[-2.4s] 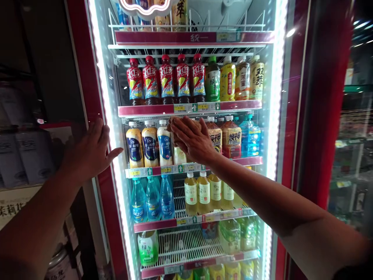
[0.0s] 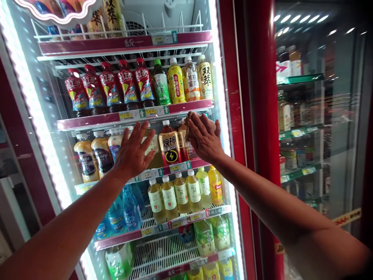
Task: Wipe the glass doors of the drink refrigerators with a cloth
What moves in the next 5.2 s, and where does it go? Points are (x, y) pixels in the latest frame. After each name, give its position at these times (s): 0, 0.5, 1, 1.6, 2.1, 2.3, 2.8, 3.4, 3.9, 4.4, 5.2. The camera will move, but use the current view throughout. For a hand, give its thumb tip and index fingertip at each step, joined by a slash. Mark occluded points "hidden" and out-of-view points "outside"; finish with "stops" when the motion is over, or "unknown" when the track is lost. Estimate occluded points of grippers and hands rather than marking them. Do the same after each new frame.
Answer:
small brownish cloth: (194, 128) (206, 127) (223, 128) (232, 111) (223, 103) (215, 109) (204, 114) (196, 107) (168, 111) (149, 119) (121, 121)
right hand: (191, 138)/(188, 119) (202, 138)/(201, 120) (218, 138)/(218, 120) (223, 119)/(227, 99) (216, 112)/(221, 92) (211, 119)/(209, 100) (201, 124)/(198, 105) (190, 119)/(190, 97) (167, 124)/(163, 101) (149, 130)/(141, 110) (123, 132)/(111, 110)

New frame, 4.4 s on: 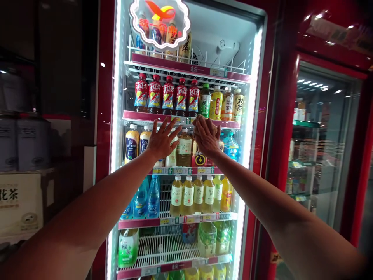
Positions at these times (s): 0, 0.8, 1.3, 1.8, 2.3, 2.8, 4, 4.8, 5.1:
small brownish cloth: (201, 127) (182, 123) (168, 123) (151, 125) (134, 132) (126, 132) (105, 117) (116, 117) (118, 123)
left hand: (177, 141)/(181, 128) (164, 143)/(169, 127) (153, 143)/(156, 128) (140, 141)/(144, 123) (126, 140)/(128, 120) (118, 128)/(113, 107) (117, 127)/(100, 112) unknown
right hand: (197, 135)/(197, 119) (179, 132)/(178, 114) (165, 132)/(163, 118) (148, 133)/(145, 118) (130, 141)/(126, 128) (118, 139)/(112, 126) (101, 126)/(95, 113) (113, 128)/(103, 114) (116, 130)/(107, 117)

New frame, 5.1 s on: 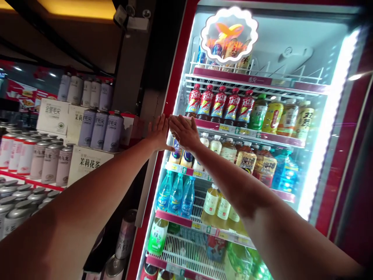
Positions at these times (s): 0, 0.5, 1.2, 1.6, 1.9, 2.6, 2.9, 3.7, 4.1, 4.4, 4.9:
small brownish cloth: (177, 125) (202, 125) (227, 131) (244, 134) (260, 134) (301, 145) (305, 146) (337, 149) (336, 148) (340, 142) (332, 140)
left hand: (175, 150)/(168, 118) (183, 143)/(177, 120) (206, 139)/(202, 121) (205, 138)/(202, 121) (206, 138)/(202, 121) (214, 146)/(202, 123) (216, 149)/(203, 124) (211, 142)/(200, 123) (207, 140)/(200, 124) (205, 140)/(200, 124) (203, 140)/(200, 124)
right hand: (175, 131)/(169, 120) (196, 132)/(193, 120) (224, 140)/(221, 125) (241, 143)/(239, 129) (256, 144)/(256, 128) (293, 153)/(293, 137) (302, 154)/(301, 138) (330, 155)/(337, 140) (329, 154)/(336, 139) (332, 147)/(345, 132) (325, 144)/(333, 131)

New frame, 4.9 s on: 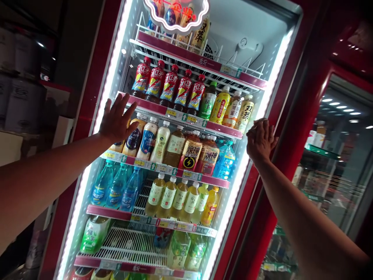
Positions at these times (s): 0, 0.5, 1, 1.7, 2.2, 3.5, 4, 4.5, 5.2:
small brownish cloth: (258, 131) (243, 127) (231, 126) (208, 120) (196, 118) (165, 103) (152, 98) (136, 93) (108, 87)
left hand: (138, 122)/(136, 103) (139, 123)/(137, 104) (139, 122)/(138, 104) (138, 122)/(138, 105) (154, 117)/(154, 100) (151, 119)/(156, 98) (134, 115)/(139, 91) (114, 110)/(114, 79) (102, 110)/(99, 74)
right hand: (252, 134)/(260, 123) (238, 131)/(243, 119) (224, 130)/(229, 117) (206, 124)/(209, 110) (191, 124)/(192, 107) (160, 111)/(161, 95) (145, 103)/(148, 87) (129, 98)/(131, 83) (103, 94)/(100, 78)

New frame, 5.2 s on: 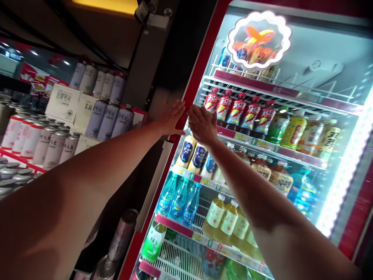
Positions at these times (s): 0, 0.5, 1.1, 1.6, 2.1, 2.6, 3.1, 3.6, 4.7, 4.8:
small brownish cloth: (196, 117) (183, 116) (192, 93) (197, 107) (219, 111) (239, 117) (254, 123) (273, 131) (347, 150) (344, 150)
left hand: (185, 134)/(187, 106) (178, 133)/(179, 100) (184, 127)/(179, 101) (197, 124)/(193, 96) (204, 124)/(198, 104) (218, 127)/(216, 109) (223, 131)/(218, 110) (227, 130)/(218, 110) (233, 147)/(231, 109) (232, 144)/(231, 109)
right hand: (192, 123)/(190, 110) (181, 123)/(176, 111) (187, 102)/(187, 87) (192, 113)/(189, 97) (212, 118)/(210, 103) (231, 124)/(231, 108) (248, 131)/(250, 114) (270, 140)/(270, 123) (336, 158)/(337, 141) (338, 159)/(339, 142)

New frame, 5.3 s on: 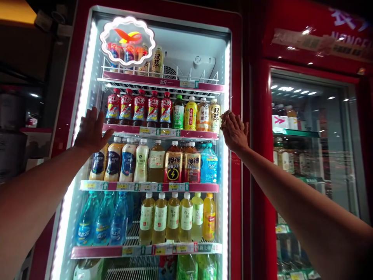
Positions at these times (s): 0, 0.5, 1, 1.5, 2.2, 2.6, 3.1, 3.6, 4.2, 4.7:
small brownish cloth: (228, 121) (232, 114) (228, 106) (225, 109) (206, 108) (195, 107) (178, 108) (165, 107) (149, 104) (132, 106)
left hand: (113, 130)/(104, 110) (113, 131)/(110, 112) (127, 121)/(123, 104) (168, 126)/(174, 112) (169, 127)/(173, 112) (170, 128)/(173, 112) (161, 126)/(167, 113) (144, 124)/(151, 112) (124, 122)/(130, 109) (99, 119)/(101, 104)
right hand: (225, 128)/(226, 114) (228, 118)/(229, 105) (223, 112)/(225, 99) (221, 112)/(221, 100) (205, 112)/(206, 99) (193, 112)/(193, 97) (177, 114)/(174, 100) (162, 114)/(158, 100) (146, 110)/(145, 95) (128, 113)/(127, 98)

